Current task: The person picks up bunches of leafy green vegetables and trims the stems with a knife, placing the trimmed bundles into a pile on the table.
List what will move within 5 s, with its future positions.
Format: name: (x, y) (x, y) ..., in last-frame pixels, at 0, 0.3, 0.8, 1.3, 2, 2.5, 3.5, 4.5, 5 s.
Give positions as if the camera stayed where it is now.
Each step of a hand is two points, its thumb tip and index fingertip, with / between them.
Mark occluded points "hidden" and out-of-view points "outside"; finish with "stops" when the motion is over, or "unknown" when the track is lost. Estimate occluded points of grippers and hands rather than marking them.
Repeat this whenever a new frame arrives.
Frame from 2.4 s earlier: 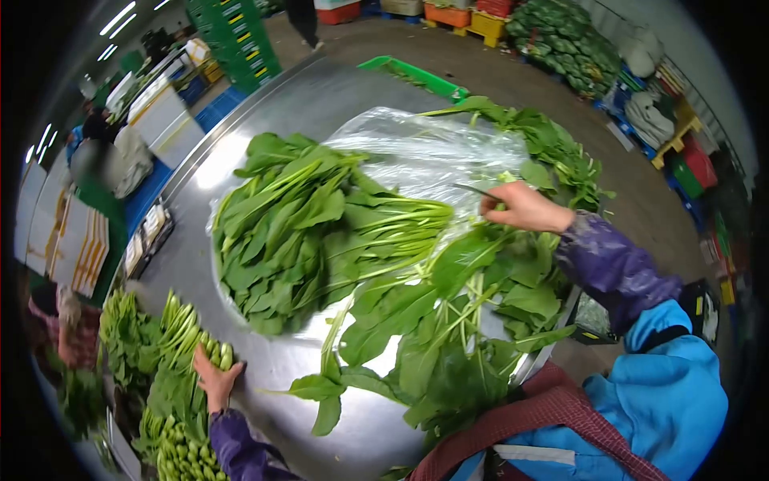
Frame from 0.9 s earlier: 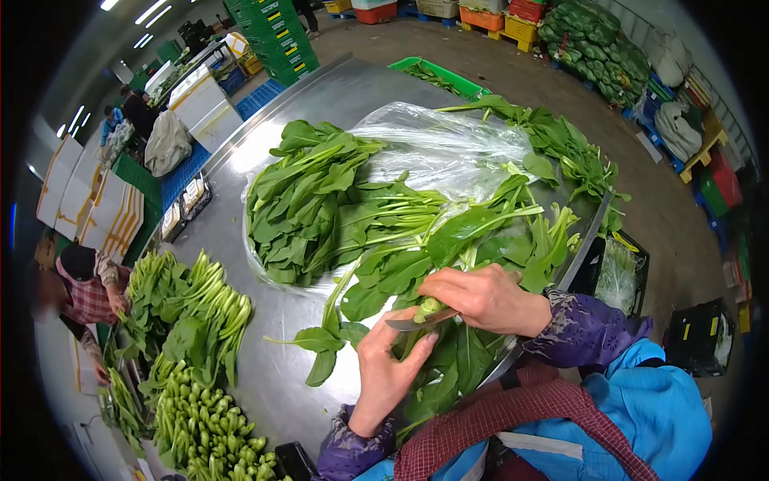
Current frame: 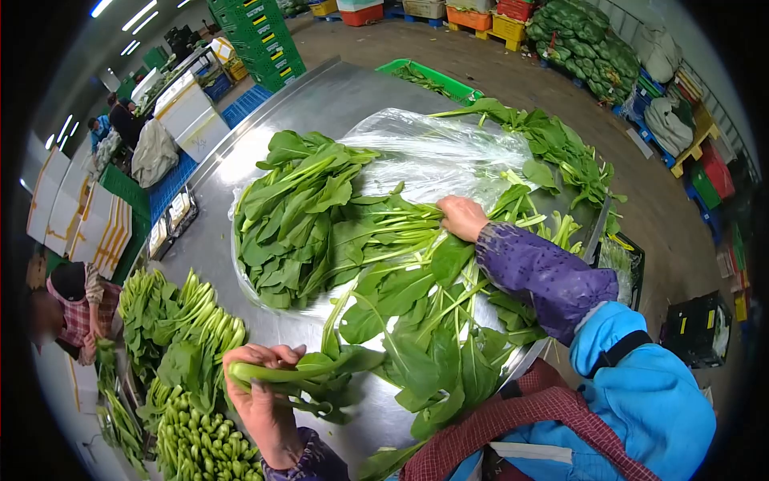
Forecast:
curved knife: (463, 217) (467, 186) (438, 205) (446, 215) (479, 232) (453, 335) (449, 182) (451, 305) (466, 277)
bunch of leafy greens: (300, 375) (305, 395) (322, 387) (335, 386) (356, 374) (418, 375) (366, 382) (417, 357) (408, 355)
left hand: (263, 378)/(263, 356) (277, 377)/(268, 352) (336, 380)/(323, 372) (354, 372)/(341, 365) (379, 360)/(368, 343) (445, 348)/(432, 339) (361, 354)/(343, 339) (426, 343)/(412, 336) (423, 347)/(406, 337)
right hand: (445, 217)/(444, 211) (452, 207)/(447, 208) (431, 228)/(429, 212) (440, 237)/(440, 234) (451, 256)/(449, 259) (463, 332)/(442, 314) (444, 194)/(446, 193) (445, 312)/(445, 300) (448, 311)/(427, 285)

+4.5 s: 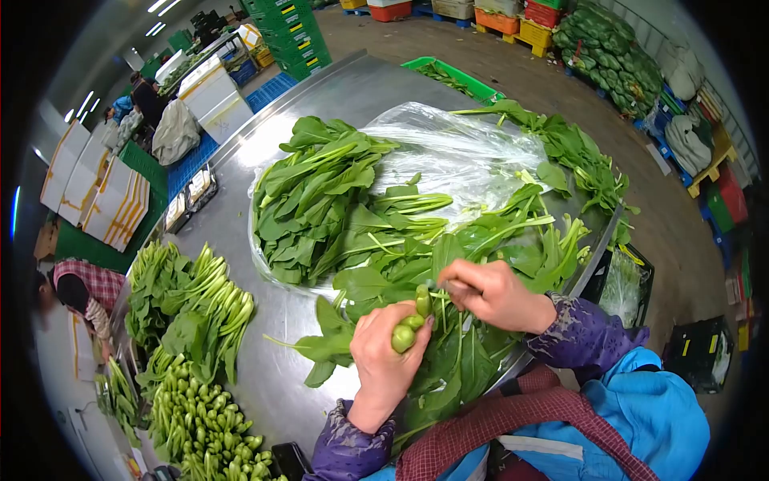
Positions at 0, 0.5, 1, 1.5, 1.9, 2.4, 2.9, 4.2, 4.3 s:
curved knife: (454, 286) (470, 260) (473, 196) (489, 179) (502, 167) (472, 246) (433, 310) (451, 194) (471, 207)
bunch of leafy greens: (418, 343) (409, 337) (338, 333) (298, 324) (300, 319) (332, 361) (419, 357) (390, 357) (405, 360)
left hand: (427, 321)/(414, 312) (423, 325)/(408, 314) (284, 338)/(267, 302) (201, 329)/(191, 300) (220, 321)/(221, 303) (355, 351)/(343, 340) (439, 347)/(431, 332) (404, 362)/(401, 331) (418, 368)/(420, 334)
right hand: (447, 292)/(449, 281) (451, 291)/(433, 265) (453, 218)/(451, 217) (444, 197)/(439, 183) (479, 163)/(477, 180) (458, 268)/(445, 251) (443, 301)/(428, 279) (436, 212)/(434, 213) (448, 217)/(445, 226)

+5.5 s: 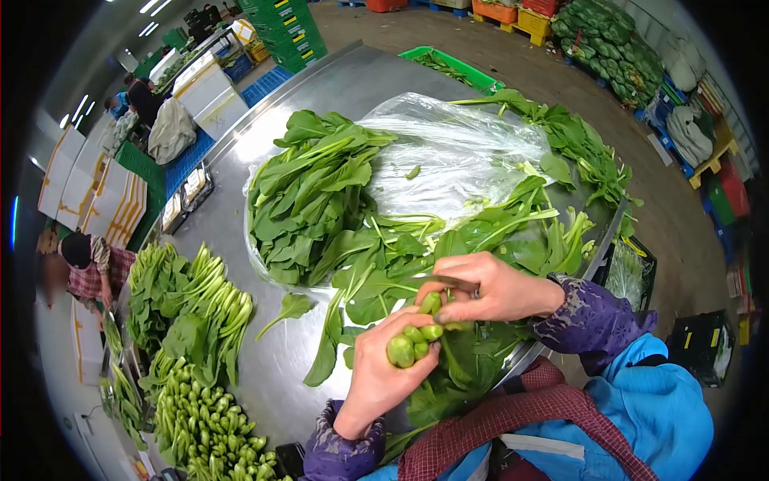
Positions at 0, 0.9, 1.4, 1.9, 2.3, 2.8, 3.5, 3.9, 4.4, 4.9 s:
curved knife: (454, 283) (428, 289) (445, 281) (463, 273) (478, 266) (436, 299) (469, 270) (485, 254) (446, 327) (400, 358)
bunch of leafy greens: (427, 351) (417, 360) (400, 368) (423, 360) (434, 345) (432, 344) (361, 353) (301, 340) (248, 356) (151, 322)
left hand: (433, 348)/(426, 326) (431, 362)/(429, 337) (405, 367)/(398, 331) (429, 357)/(427, 332) (443, 348)/(442, 318) (437, 345)/(430, 319) (309, 328)/(287, 298) (217, 369)/(213, 337) (194, 387)/(188, 366) (157, 289)/(142, 271)
right hand: (440, 318)/(423, 297) (416, 313)/(409, 299) (437, 240)/(431, 224) (452, 276)/(447, 243) (458, 295)/(442, 266) (456, 280)/(437, 260) (477, 242)/(470, 227) (472, 278)/(473, 266) (429, 354)/(424, 357) (417, 387)/(406, 385)

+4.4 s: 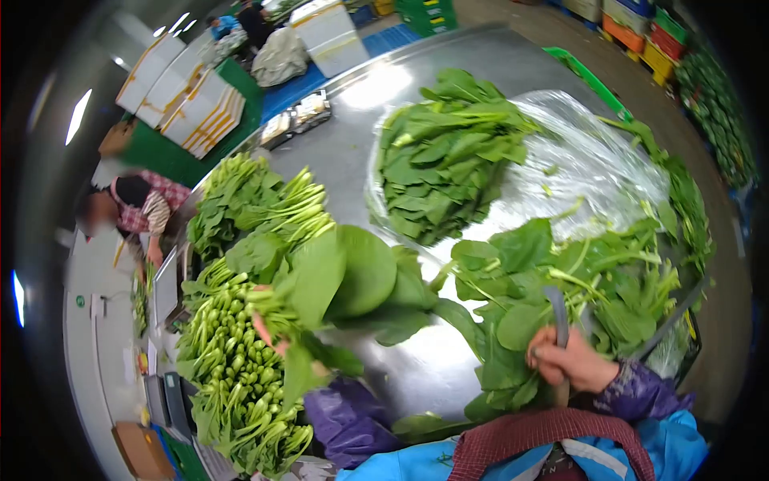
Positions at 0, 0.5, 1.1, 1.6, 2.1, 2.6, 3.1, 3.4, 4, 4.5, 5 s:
curved knife: (561, 331) (497, 347) (551, 313) (572, 281) (592, 245) (610, 206) (585, 206) (568, 207) (587, 253) (590, 322) (571, 348)
bunch of leafy greens: (324, 295) (227, 230) (293, 251) (302, 259) stops
bunch of leafy greens: hidden hidden hidden hidden hidden hidden hidden (520, 222) (517, 258) (462, 313) (529, 338)
large heap of leafy greens: (447, 156) (447, 156) (447, 156) (447, 156) (444, 166) (481, 183) (487, 195) stops
clear plastic bag: (577, 174) (577, 174) (577, 174) (577, 174) (562, 173) (601, 208) (611, 220) stops
clump of loose leaves: (553, 289) (553, 289) (568, 292) (640, 191) (669, 201) (669, 201) (664, 226) (673, 234) stops
left hand: (259, 313)/(258, 288) (250, 197)/(240, 172) (346, 251)/(332, 229) (398, 270)/(376, 241) (425, 259)/(388, 231) (410, 278)/(372, 246) (434, 310)/(403, 271) (475, 329)/(463, 293) (536, 371)/(541, 347) (491, 350)/(493, 339) (519, 339)/(523, 323)
right hand: (537, 352)/(529, 354) (504, 381)/(492, 376) (559, 331)/(563, 324) (638, 169)/(637, 174) (555, 146)/(561, 128) (605, 236)/(606, 240) (687, 210)/(700, 192) (575, 230)/(588, 214) (587, 311)/(566, 289) (579, 335)/(571, 356) (568, 345)/(565, 335)

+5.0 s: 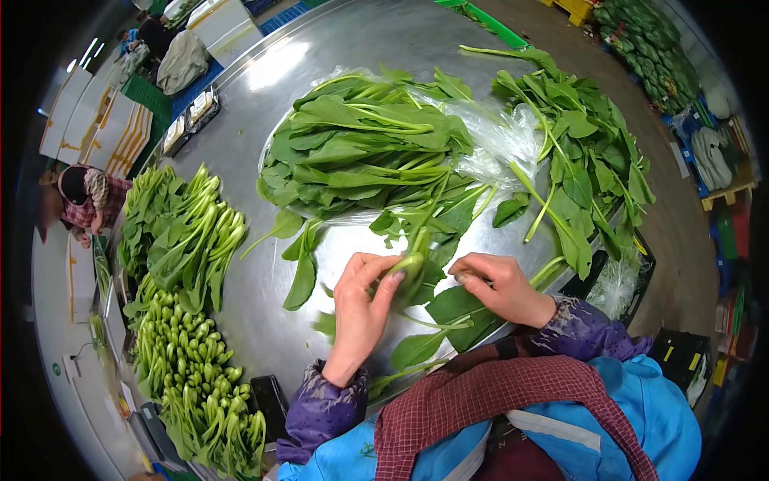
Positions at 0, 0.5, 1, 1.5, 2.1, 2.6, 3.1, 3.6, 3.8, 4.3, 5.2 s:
curved knife: (466, 278) (460, 232) (423, 256) (458, 274) (462, 233) (457, 193) (445, 260) (427, 152) (421, 122) (459, 236) (424, 219)
bunch of leafy greens: (408, 274) (410, 313) (319, 347) (397, 324) (384, 310) (365, 307) (418, 297) (404, 299) (387, 303) (411, 290) (328, 334)
left hand: (397, 277)/(397, 260) (396, 284)/(399, 274) (308, 289)/(311, 284) (412, 283)/(405, 274) (391, 278)/(391, 273) (372, 275)/(372, 264) (437, 274)/(429, 261) (424, 271)/(417, 256) (417, 283)/(408, 273) (415, 272)/(412, 251) (326, 296)/(313, 293)
right hand: (461, 276)/(455, 265) (470, 243)/(465, 236) (426, 285)/(433, 281) (455, 282)/(454, 274) (457, 233)/(454, 222) (450, 223)/(456, 206) (463, 267)/(456, 242) (451, 171)/(451, 160) (429, 139)/(428, 128) (452, 260)/(443, 242) (440, 235)/(428, 219)

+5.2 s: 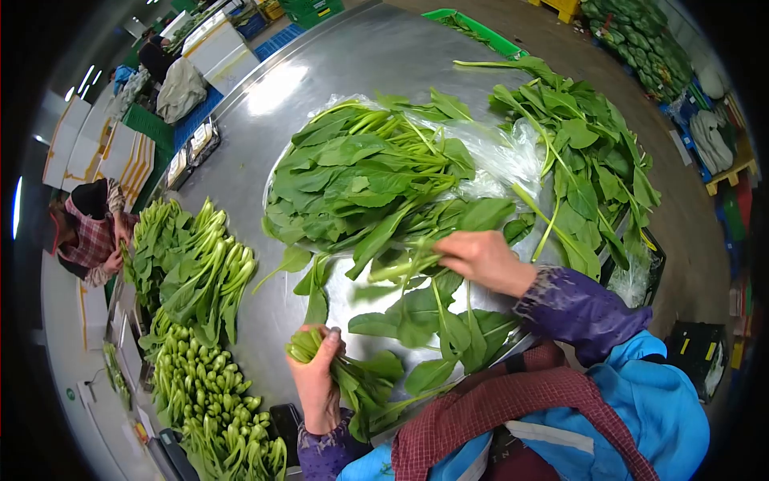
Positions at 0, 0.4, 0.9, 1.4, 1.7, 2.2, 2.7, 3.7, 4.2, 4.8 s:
curved knife: (430, 249) (457, 271) (427, 295) (449, 204) (456, 166) (468, 260) (460, 174) (461, 276) (479, 232) (449, 159)
bunch of leafy greens: (342, 370) (394, 332) (421, 335) (362, 352) (327, 364) (441, 334) (418, 335) (443, 339) (423, 345) (399, 349)
left hand: (338, 334)/(326, 331) (396, 307)/(386, 282) (434, 313)/(419, 292) (279, 332)/(277, 301) (288, 333)/(271, 309) (456, 327)/(454, 305) (440, 324)/(424, 294) (453, 334)/(452, 306) (439, 345)/(433, 318) (414, 332)/(399, 319)
right hand: (447, 264)/(434, 249) (451, 311)/(446, 303) (465, 288)/(450, 274) (469, 196)/(468, 184) (454, 198)/(458, 183) (469, 288)/(458, 264) (459, 190)/(455, 181) (468, 287)/(462, 270) (476, 238)/(473, 231) (450, 183)/(452, 175)

